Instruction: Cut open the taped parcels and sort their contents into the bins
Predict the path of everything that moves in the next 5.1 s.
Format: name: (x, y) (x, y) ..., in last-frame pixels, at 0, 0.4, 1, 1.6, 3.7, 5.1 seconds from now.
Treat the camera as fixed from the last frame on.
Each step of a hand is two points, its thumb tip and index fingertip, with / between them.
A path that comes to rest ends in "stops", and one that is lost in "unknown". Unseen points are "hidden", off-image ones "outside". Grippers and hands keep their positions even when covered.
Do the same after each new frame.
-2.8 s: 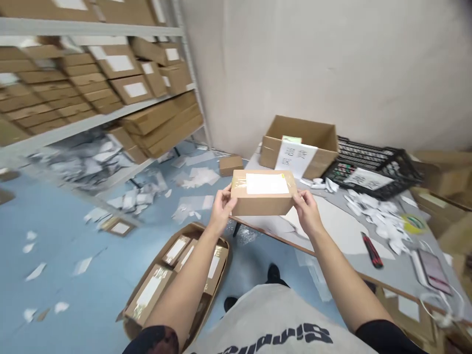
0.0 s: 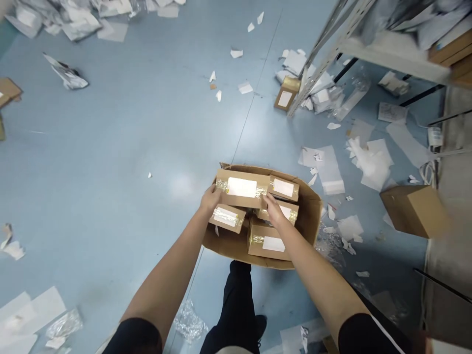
taped cardboard parcel with white labels: (242, 189) (353, 218) hidden outside hidden outside
wide taped cardboard parcel: (227, 217) (227, 217) (227, 217) (227, 217) (251, 203) outside
right hand: (264, 195)/(265, 191) (461, 259)/(441, 227) unknown

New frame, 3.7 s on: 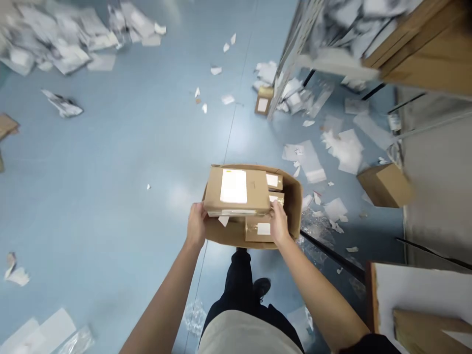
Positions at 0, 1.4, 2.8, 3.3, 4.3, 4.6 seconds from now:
wide taped cardboard parcel: (237, 191) outside outside stops
left hand: (198, 205)/(206, 210) (449, 337)/(424, 314) outside outside outside outside
right hand: (276, 203)/(265, 199) outside outside outside outside outside

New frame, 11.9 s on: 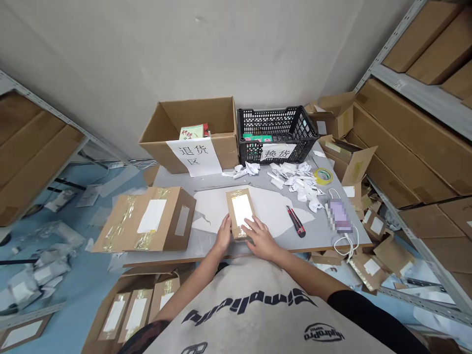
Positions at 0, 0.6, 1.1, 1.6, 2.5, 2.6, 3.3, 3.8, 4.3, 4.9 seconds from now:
small taped cardboard parcel: (242, 212) (249, 213) (252, 212) (255, 210) (251, 213) (251, 213) (249, 213) stops
red and black utility knife: (296, 221) (296, 221) (295, 214) (282, 210) (250, 201) (250, 200) (248, 201) (248, 201) (245, 200) (249, 207)
right hand: (247, 240)/(241, 226) (261, 237)/(253, 224) (286, 223)/(289, 212) (279, 211)/(280, 213) (254, 207)/(250, 193) (254, 206)/(250, 193) (253, 206)/(249, 193) (252, 206)/(249, 193) (250, 206)/(247, 195) (257, 218)/(252, 202)

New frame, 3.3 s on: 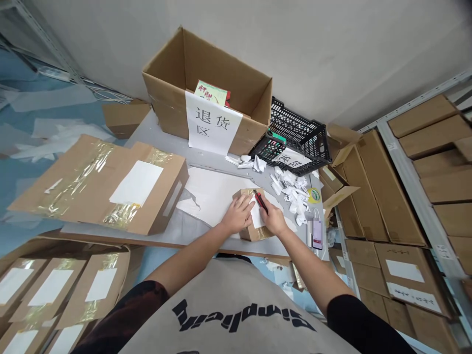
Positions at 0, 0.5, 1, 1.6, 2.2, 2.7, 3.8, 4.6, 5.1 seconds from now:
red and black utility knife: (262, 204) (261, 202) (259, 201) (261, 210) (268, 231) (275, 247) (290, 227) (290, 236) (291, 236)
left hand: (250, 216)/(256, 203) (250, 216)/(256, 203) (250, 216)/(256, 202) (250, 216)/(255, 203) (250, 216)/(259, 208) (251, 216)/(258, 208) (256, 244)/(263, 230) (257, 233)/(260, 220) (265, 233)/(266, 208)
right hand: (262, 209)/(261, 194) (262, 208)/(260, 194) (260, 208)/(259, 195) (265, 223)/(262, 205) (273, 243)/(268, 225) (279, 258)/(272, 239) (274, 229)/(286, 217) (282, 237)/(277, 225) (282, 238)/(276, 226)

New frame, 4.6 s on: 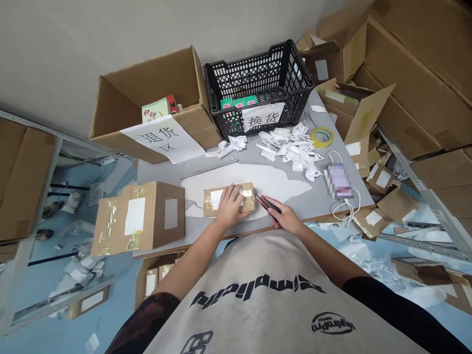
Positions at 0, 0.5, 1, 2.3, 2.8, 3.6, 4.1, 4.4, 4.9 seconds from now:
left hand: (248, 213)/(245, 200) (253, 211)/(245, 186) (254, 211)/(245, 187) (249, 213)/(246, 195) (248, 215)/(246, 197) (248, 214)/(245, 198) (251, 212)/(246, 188) (247, 199)/(246, 185) (248, 201)/(247, 183)
right hand: (269, 209)/(266, 197) (269, 209)/(265, 198) (268, 210)/(263, 199) (279, 211)/(269, 202) (277, 207)/(265, 204) (275, 210)/(263, 201) (276, 210)/(268, 200) (273, 206)/(267, 195) (269, 200)/(263, 191)

